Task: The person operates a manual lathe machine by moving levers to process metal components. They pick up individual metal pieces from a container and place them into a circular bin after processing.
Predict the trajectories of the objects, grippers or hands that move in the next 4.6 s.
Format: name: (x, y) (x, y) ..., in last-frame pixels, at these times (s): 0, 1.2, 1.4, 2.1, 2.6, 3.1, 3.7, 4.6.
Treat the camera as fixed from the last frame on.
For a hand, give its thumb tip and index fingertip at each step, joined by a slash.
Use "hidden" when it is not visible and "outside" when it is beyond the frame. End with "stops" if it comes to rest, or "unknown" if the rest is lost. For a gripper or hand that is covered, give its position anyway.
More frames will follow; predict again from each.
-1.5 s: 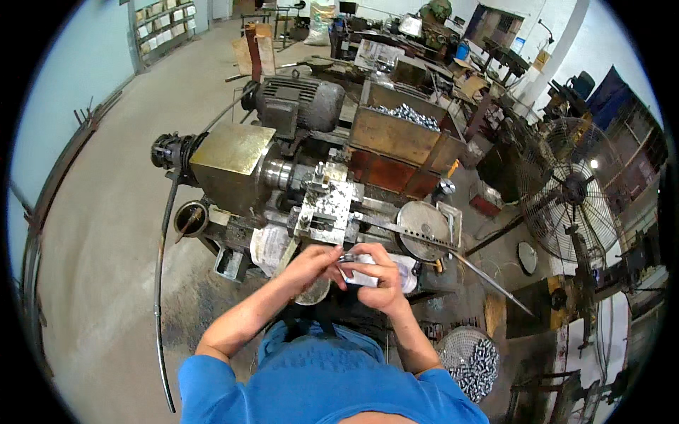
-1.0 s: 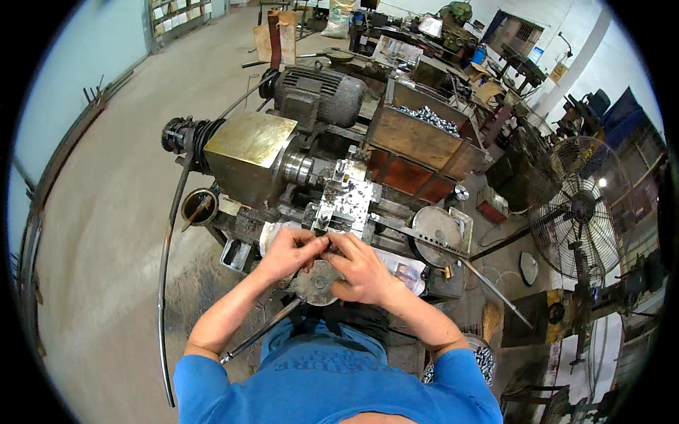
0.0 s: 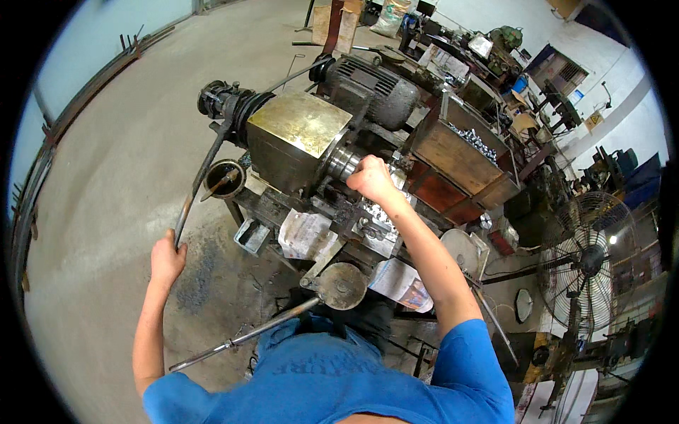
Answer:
long curved clamping lever: (178, 231) (155, 209) (155, 209) (155, 209) (155, 209) (155, 209) (155, 209) (188, 203)
long steel feed lever: (496, 323) (496, 324) (493, 327) (441, 361) (482, 335) (499, 329) stops
small shiny metal piece: (358, 169) (351, 174) (351, 174) (351, 174) (351, 174) (351, 174) (339, 167) (464, 128)
left hand: (180, 246)/(172, 235) (227, 234)/(226, 225) (212, 250)/(209, 242) (217, 259)/(216, 252) (233, 229)/(229, 216) (246, 240)/(238, 232) (153, 197)/(147, 201) (188, 223)/(187, 223)
right hand: (355, 179)/(359, 176) (486, 320)/(495, 308) (484, 331)/(491, 325) (434, 360)/(445, 359) (479, 335)/(487, 332) (473, 312)/(486, 302) (347, 192)/(348, 184) (449, 148)/(459, 135)

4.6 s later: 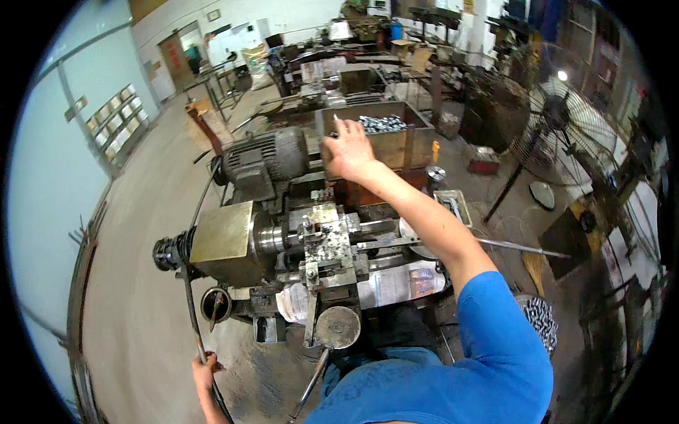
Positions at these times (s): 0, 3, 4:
long curved clamping lever: (198, 344) hidden (199, 315)
left hand: (211, 357)/(212, 358) (188, 351)/(186, 356) (205, 343)/(205, 350)
right hand: (326, 167)/(325, 151) (527, 310)/(537, 302) (502, 301)/(506, 301)

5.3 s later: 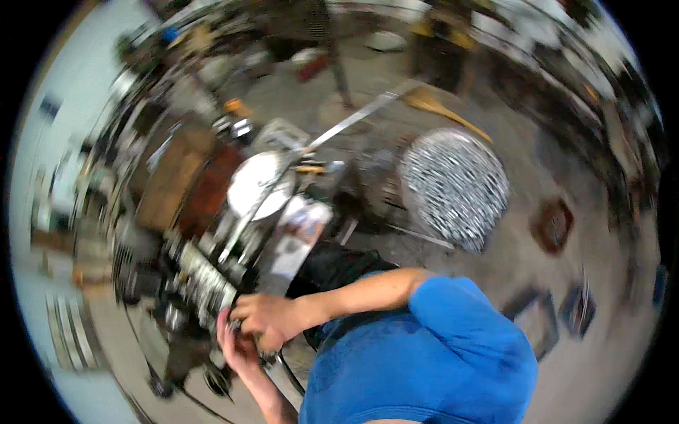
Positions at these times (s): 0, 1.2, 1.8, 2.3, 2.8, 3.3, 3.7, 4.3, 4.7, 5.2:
long curved clamping lever: (207, 408) outside outside outside outside outside outside outside outside outside
long steel feed lever: (361, 114) (361, 114) (361, 114) (361, 114) (373, 116) (404, 194) (391, 193) (360, 118) stops
lathe tool carriage: (204, 281) (204, 281) (204, 281) (204, 281) (223, 271) (212, 280) stops
metal disc with perforated link bar: (261, 185) (261, 185) (261, 185) (261, 185) (287, 173) (274, 176) (269, 179) (258, 184) stops
small shiny metal piece: (234, 324) (188, 288) (181, 298) (187, 298) (187, 298) (187, 298) (187, 298) (187, 298) (187, 298) (183, 304)
left hand: (225, 328)/(223, 308) (269, 423)/outside outside (268, 369)/(262, 367) (283, 388)/(278, 388) (302, 387)/(301, 386) (289, 381)/(287, 380) (268, 361)/(268, 370) (267, 364)/(265, 370) outside
right hand: (266, 341)/(254, 333) (195, 298)/(192, 292) (178, 306)/(177, 300) (245, 206)/(238, 201) (379, 125)/(378, 115) (400, 202)/(401, 185) (394, 199)/(398, 184) (356, 155)/(346, 133) (251, 215)/(235, 202) (199, 306)/(195, 302)

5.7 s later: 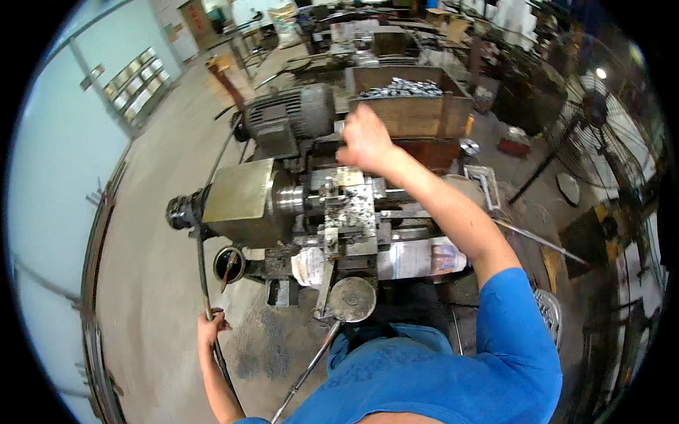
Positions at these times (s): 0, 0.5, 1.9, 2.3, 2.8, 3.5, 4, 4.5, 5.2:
long curved clamping lever: (208, 316) (202, 286) (214, 325) (213, 335) (178, 329) (189, 329) stops
long steel feed lever: (543, 241) (543, 241) (543, 241) (543, 241) (543, 241) (543, 241) (532, 258) (504, 303) (537, 248)
small shiny metal piece: hidden hidden (347, 193) (314, 190) (306, 195) (309, 200) stops
left hand: (221, 314)/(218, 313) (210, 311)/(209, 313) (224, 320)/(217, 320) (228, 342)/(218, 342) (183, 342)/(182, 342) (270, 303)/(268, 297) (262, 332)/(258, 327) (273, 333)/(271, 329) (276, 292)/(267, 297)
right hand: (349, 154)/(350, 140) (463, 274)/(471, 256) (371, 233)/(360, 215) (316, 212)/(316, 203) (305, 208)/(305, 202) (477, 219)/(475, 208) (526, 264)/(530, 260) (496, 312)/(507, 303) (527, 254)/(537, 238)

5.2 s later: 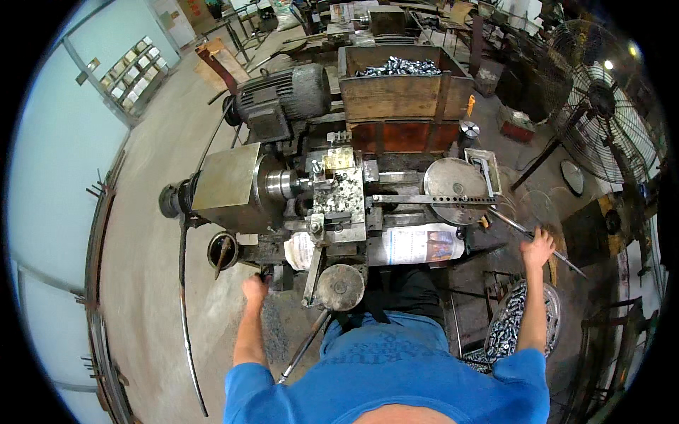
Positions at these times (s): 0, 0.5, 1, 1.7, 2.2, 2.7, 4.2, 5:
long curved clamping lever: (184, 313) (184, 313) (187, 309) (197, 297) (191, 273) (191, 291) (198, 345) (201, 333)
small shiny metal piece: (302, 183) (302, 183) (293, 182) (370, 55) hidden hidden hidden hidden
small shiny metal piece: hidden hidden hidden hidden hidden (517, 281) (344, 260) (302, 176)
left hand: (269, 278)/(261, 283) (268, 290)/(259, 285) (193, 311)/(183, 312) (209, 302)/(208, 302) (203, 300)/(203, 302) (199, 298)/(197, 300) (345, 264)/(340, 270) (216, 332)/(204, 326)
right hand: (527, 245)/(539, 228) (441, 208)/(440, 185) (299, 205)/(297, 196) (360, 98)/(362, 73) (485, 282)/(492, 272) (510, 292)/(515, 289) (369, 293)/(347, 276) (311, 194)/(311, 186)

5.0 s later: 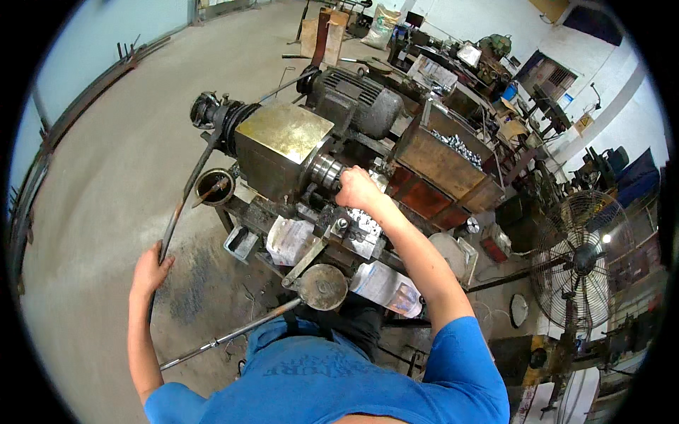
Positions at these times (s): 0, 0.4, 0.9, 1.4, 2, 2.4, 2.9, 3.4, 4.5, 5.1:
long curved clamping lever: (164, 246) (164, 236) (134, 203) (144, 215) (144, 215) (144, 215) (144, 215) (144, 215) (177, 206) (192, 168)
long steel feed lever: (484, 337) (484, 337) (484, 337) (484, 336) (440, 368) (430, 369) (478, 332) (486, 334) stops
lathe tool carriage: (361, 223) (361, 223) (361, 223) (361, 223) (352, 212) (350, 208) (343, 209) (361, 209) stops
metal disc with perforated link bar: (448, 258) (448, 258) (448, 258) (448, 258) (441, 267) (443, 265) (430, 261) (447, 265) stops
small shiny metal piece: (344, 177) (341, 174) (352, 182) (341, 181) (341, 181) (341, 181) (341, 181) (341, 181) (461, 128) hidden
left hand: (171, 255)/(161, 241) (162, 249)/(156, 243) (141, 205)/(138, 195) (225, 242)/(227, 235) (198, 280)/(196, 274) (214, 248)/(213, 242) (226, 244)/(216, 241) (231, 252)/(224, 244) (179, 220)/(175, 216) (187, 213)/(183, 214)
right hand: (346, 196)/(348, 190) (338, 184)/(342, 179) (352, 194)/(352, 183) (465, 307)/(469, 297) (435, 373)/(443, 372) (423, 374)/(432, 373) (476, 334)/(484, 331) (457, 294)/(467, 281) (431, 156)/(442, 134) (423, 363)/(432, 360)

